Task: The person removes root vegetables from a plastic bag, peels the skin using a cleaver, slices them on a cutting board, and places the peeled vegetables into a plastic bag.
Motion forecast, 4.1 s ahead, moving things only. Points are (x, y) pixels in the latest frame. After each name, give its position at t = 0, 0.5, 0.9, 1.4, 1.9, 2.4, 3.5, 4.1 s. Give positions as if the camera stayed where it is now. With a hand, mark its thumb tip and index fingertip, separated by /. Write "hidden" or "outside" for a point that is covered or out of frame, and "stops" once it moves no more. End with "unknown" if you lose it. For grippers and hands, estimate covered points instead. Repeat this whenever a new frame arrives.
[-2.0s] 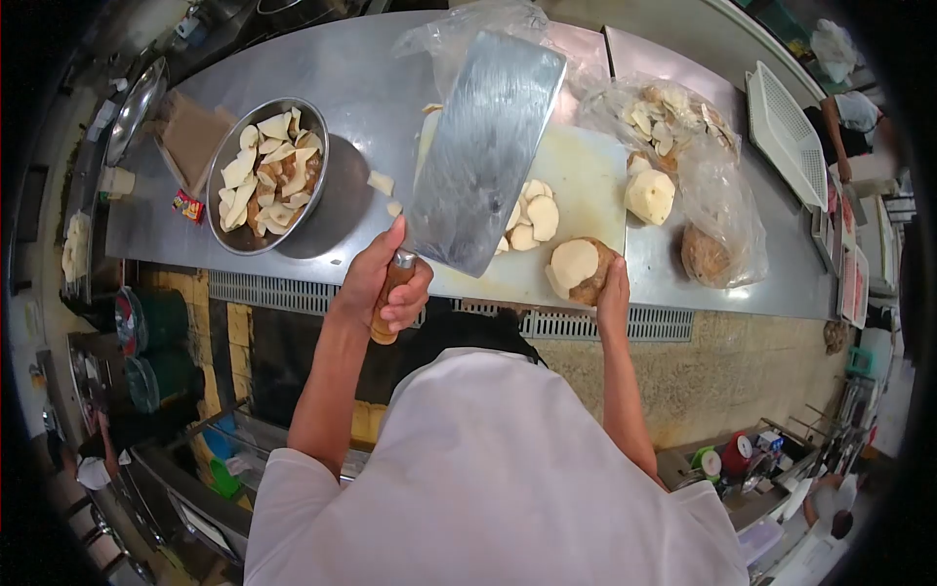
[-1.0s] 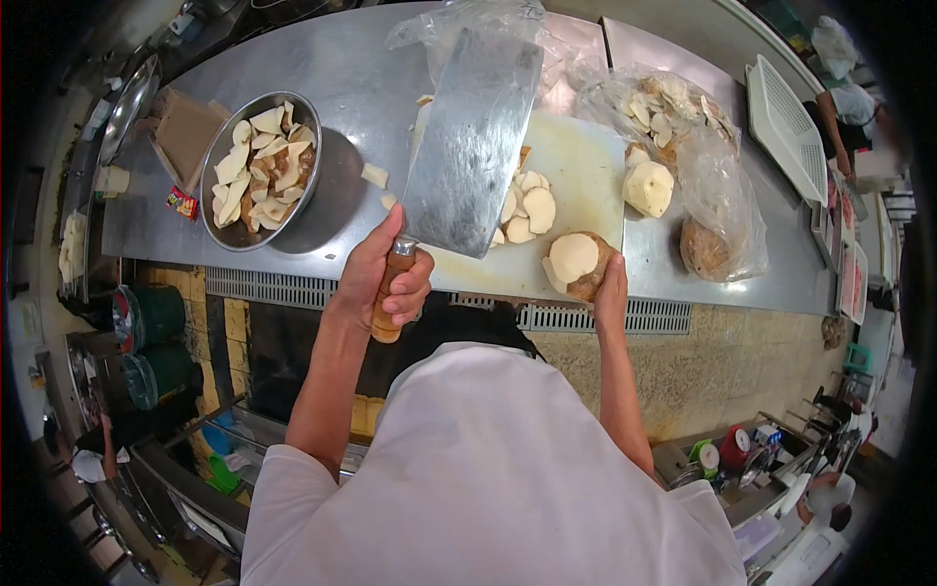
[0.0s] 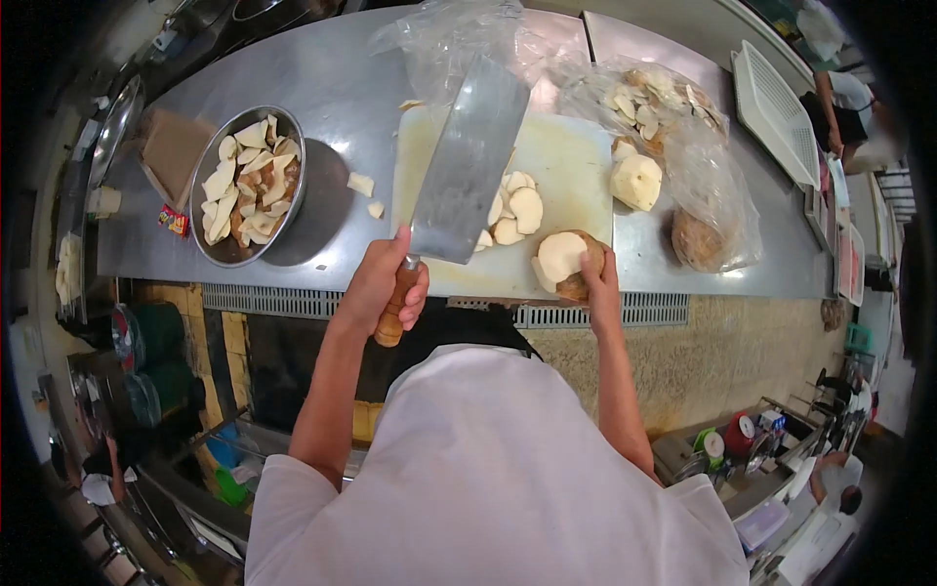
cleaver with wooden handle: (461, 179) (539, 267) (554, 266) (551, 250) (527, 254) (522, 260) (542, 262) (553, 237)
round jicama root: (568, 264) (576, 267) (557, 247) (564, 266) (565, 265) (573, 262) stops
left hand: (404, 223)/(415, 285) (483, 315)/(476, 308) (510, 316)/(496, 296) (513, 290)/(496, 305) (492, 290)/(474, 328) (469, 310)/(460, 316) (483, 310)/(470, 330) (515, 276)/(502, 298)
right hand: (588, 253)/(592, 242) (558, 280)/(588, 239) (542, 296)/(569, 252) (546, 290)/(585, 243) (550, 291)/(589, 248) (569, 283)/(593, 238) (578, 290)/(592, 242) (581, 285)/(592, 237)

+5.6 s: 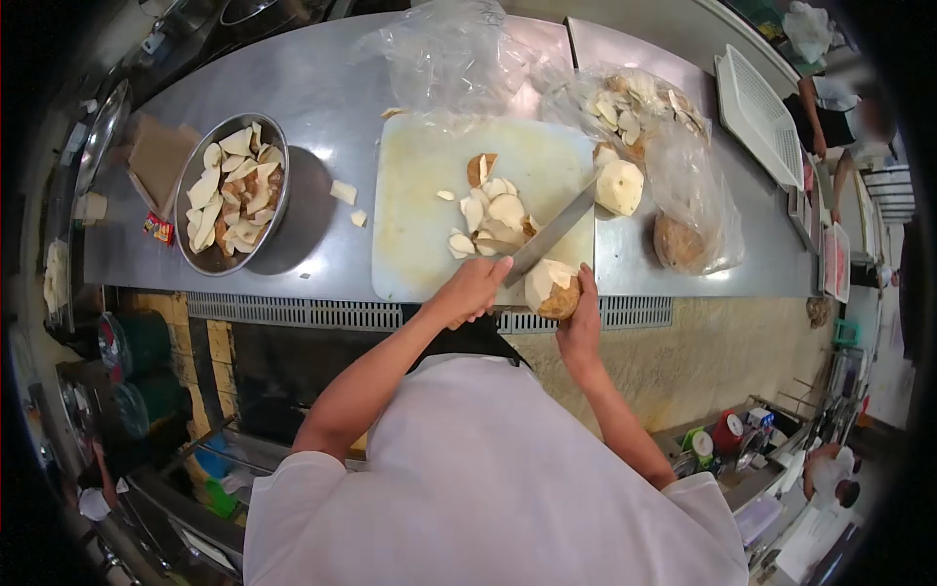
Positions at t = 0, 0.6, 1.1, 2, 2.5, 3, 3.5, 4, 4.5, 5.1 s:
cleaver with wooden handle: (548, 239) (494, 214) (489, 239) (531, 254) (526, 229) (538, 222) (554, 237) (522, 251) (538, 228) (536, 259)
round jicama root: (552, 289) (528, 215) (544, 251) (541, 243) (546, 254) (546, 258) (543, 256) (544, 257) (555, 254) (553, 261)
left hand: (510, 260)/(495, 294) (465, 262)/(451, 298) (463, 289)/(461, 312) (498, 303)/(490, 298) (503, 266)/(487, 305) (497, 261)/(490, 287) (516, 281)/(506, 273) (486, 290)/(469, 326) (494, 271)/(484, 295) (488, 307)/(471, 322)
right hand: (570, 310)/(580, 270) (509, 240)/(550, 190) (548, 259)/(554, 238) (549, 263)/(562, 232) (554, 264)/(562, 227) (553, 276)/(566, 231) (545, 271)/(563, 242) (548, 282)/(564, 237) (546, 266)/(570, 236) (546, 282)/(570, 241)

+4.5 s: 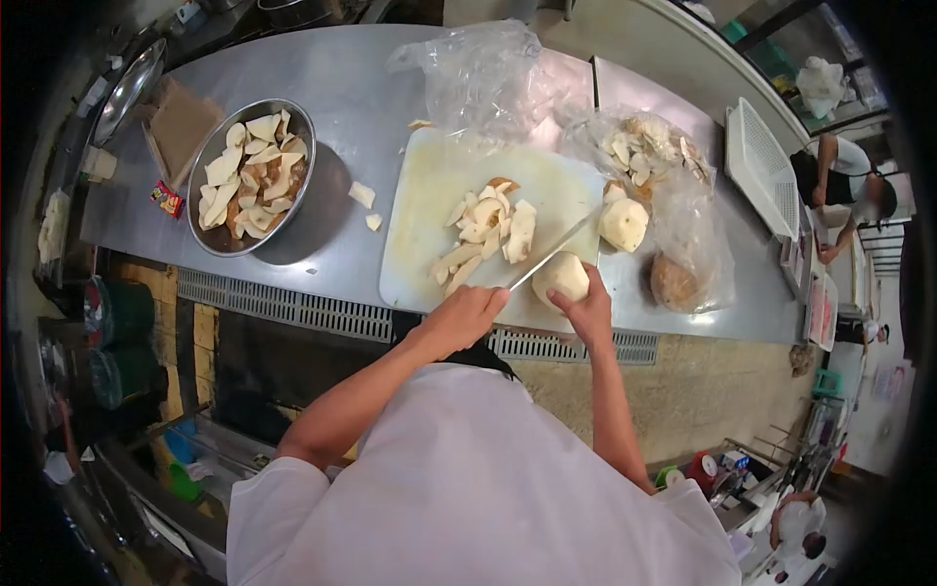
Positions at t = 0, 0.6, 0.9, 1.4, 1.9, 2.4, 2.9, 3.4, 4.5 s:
cleaver with wooden handle: (550, 253) (549, 281) (561, 261) (557, 251) (558, 280) (562, 255) (542, 309) (540, 291) (536, 273)
round jicama root: (561, 280) (558, 287) (560, 290) (557, 294) (560, 303) (557, 302) (567, 303) (564, 302) (558, 309)
left hand: (506, 289)/(492, 311) (500, 321)/(480, 334) (524, 300)/(504, 325) (519, 286)/(503, 318) (511, 320)/(504, 312) (525, 284)/(501, 318) (489, 348)/(472, 358) (507, 315)/(489, 331) (495, 306)/(477, 336)
right hand: (552, 291)/(576, 265) (549, 305)/(576, 270) (552, 304)/(576, 268) (556, 313)/(575, 273) (565, 323)/(578, 286) (573, 322)/(584, 285) (559, 324)/(589, 291) (558, 322)/(582, 292) (576, 305)/(575, 292)

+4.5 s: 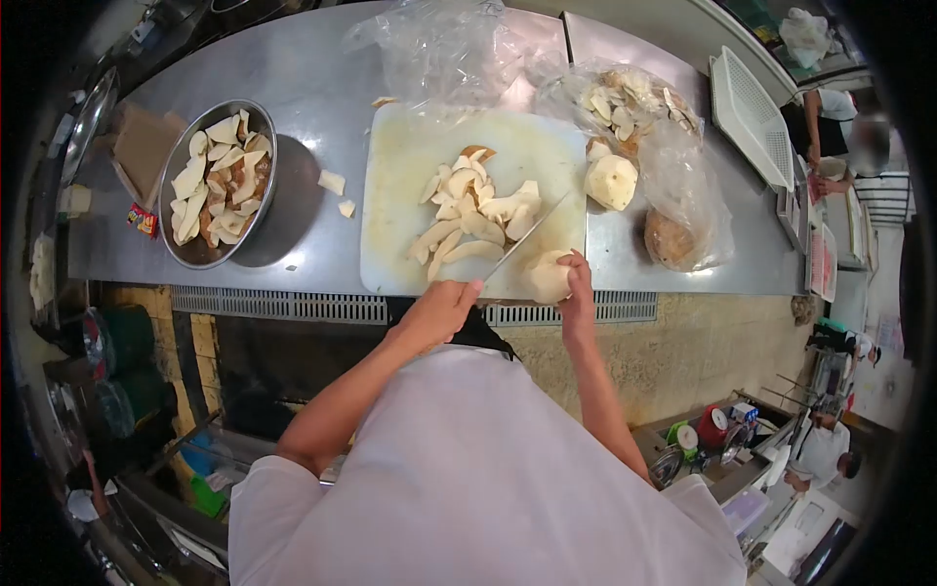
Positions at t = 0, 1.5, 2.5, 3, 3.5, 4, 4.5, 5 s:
cleaver with wooden handle: (520, 243) (521, 246) (474, 228) (483, 207) (511, 155) (501, 168) stops
round jicama root: (549, 277) (552, 299) (578, 169) stops
clear plastic bag: (685, 201) (685, 201) (704, 213) (733, 244) (686, 248) (722, 251) (749, 273) (705, 252)
left hand: (480, 283)/(465, 316) (488, 267)/(471, 305) (449, 266)/(439, 304) (459, 268)/(448, 265) (537, 217)/(537, 183) (736, 219)/(765, 224) (722, 334)/(734, 309) (687, 243)/(682, 244)
right hand: (566, 272)/(564, 259) (562, 296)/(583, 289) (686, 154)/(705, 132) (778, 256)/(781, 253) (645, 282)/(672, 259) (713, 286)/(734, 279) (709, 330)/(723, 330) (711, 308)/(732, 303)

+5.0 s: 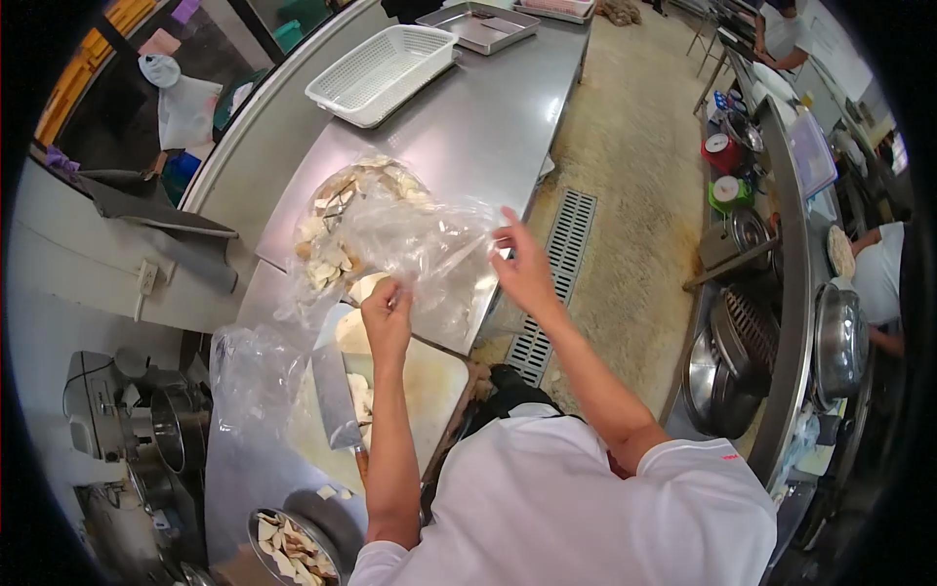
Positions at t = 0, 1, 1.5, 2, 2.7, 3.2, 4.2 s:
brown unpeeled jicama root: (439, 255) (439, 255) (451, 246) (479, 282) (524, 340) (525, 336) (538, 327)
clear plastic bag: (425, 256) (448, 224) (497, 260) (493, 276) (552, 328) (524, 319) (255, 364)
left hand: (407, 283)/(409, 287) (434, 295)/(430, 287) (432, 288)/(419, 264) (442, 274)/(427, 257) (504, 323)/(492, 314) (443, 321)/(442, 313) (276, 396)/(256, 398)
right hand: (491, 254)/(498, 216) (454, 271)/(446, 268) (440, 251)/(443, 228) (452, 294)/(454, 285) (508, 314)/(503, 309) (544, 338)/(521, 325) (595, 309)/(518, 291)

